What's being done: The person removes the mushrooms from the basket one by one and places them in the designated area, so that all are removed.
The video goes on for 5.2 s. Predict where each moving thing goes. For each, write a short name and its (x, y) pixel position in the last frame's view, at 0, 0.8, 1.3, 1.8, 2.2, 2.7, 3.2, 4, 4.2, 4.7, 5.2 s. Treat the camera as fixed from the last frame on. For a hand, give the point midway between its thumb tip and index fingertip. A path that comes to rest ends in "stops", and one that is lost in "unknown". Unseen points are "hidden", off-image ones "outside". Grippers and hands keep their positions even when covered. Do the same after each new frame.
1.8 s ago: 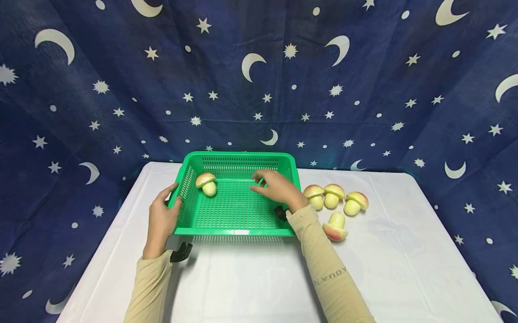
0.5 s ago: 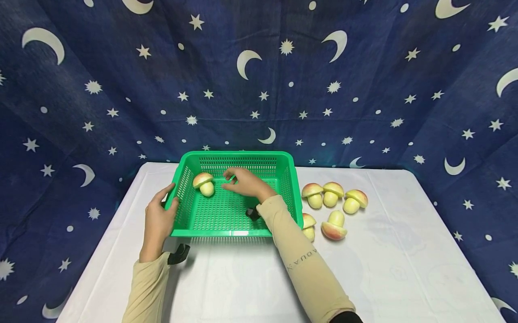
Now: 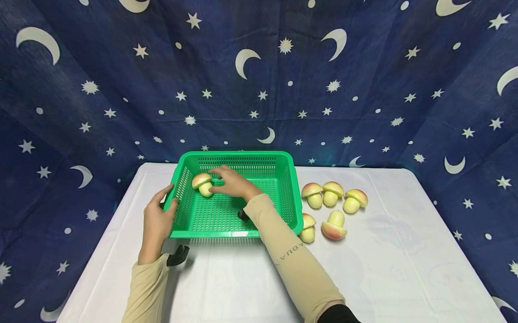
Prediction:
yellow toy mushroom with reddish cap: (203, 184) (202, 184) (202, 190) (204, 195) (205, 197) (205, 197) (205, 192) (215, 187) (218, 186) (230, 182) (239, 182)
right hand: (209, 181) (200, 185) (198, 190) (199, 195) (200, 197) (200, 198) (201, 192) (212, 189) (214, 187) (226, 183) (236, 183)

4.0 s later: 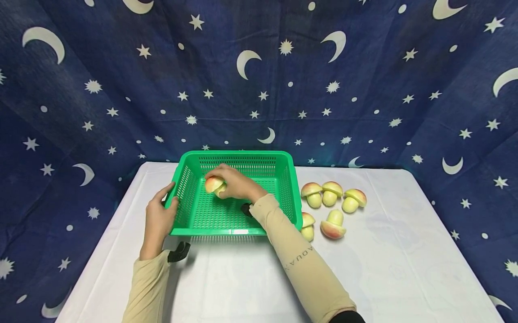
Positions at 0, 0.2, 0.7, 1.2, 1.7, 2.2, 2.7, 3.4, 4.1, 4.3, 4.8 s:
yellow toy mushroom with reddish cap: (216, 186) (219, 185) (230, 181) (240, 181) (252, 180) (266, 182) (281, 184) (301, 187) (320, 191) (325, 193) (335, 199)
right hand: (212, 187) (215, 186) (227, 182) (237, 182) (250, 181) (264, 183) (279, 185) (301, 188) (321, 192) (326, 194) (336, 199)

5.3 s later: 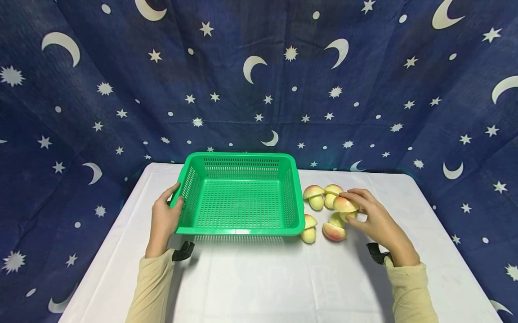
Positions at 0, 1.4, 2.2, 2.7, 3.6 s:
yellow toy mushroom with reddish cap: (346, 207) (358, 222) (354, 227) stops
right hand: (346, 207) (358, 221) (354, 226) (354, 224) (350, 211)

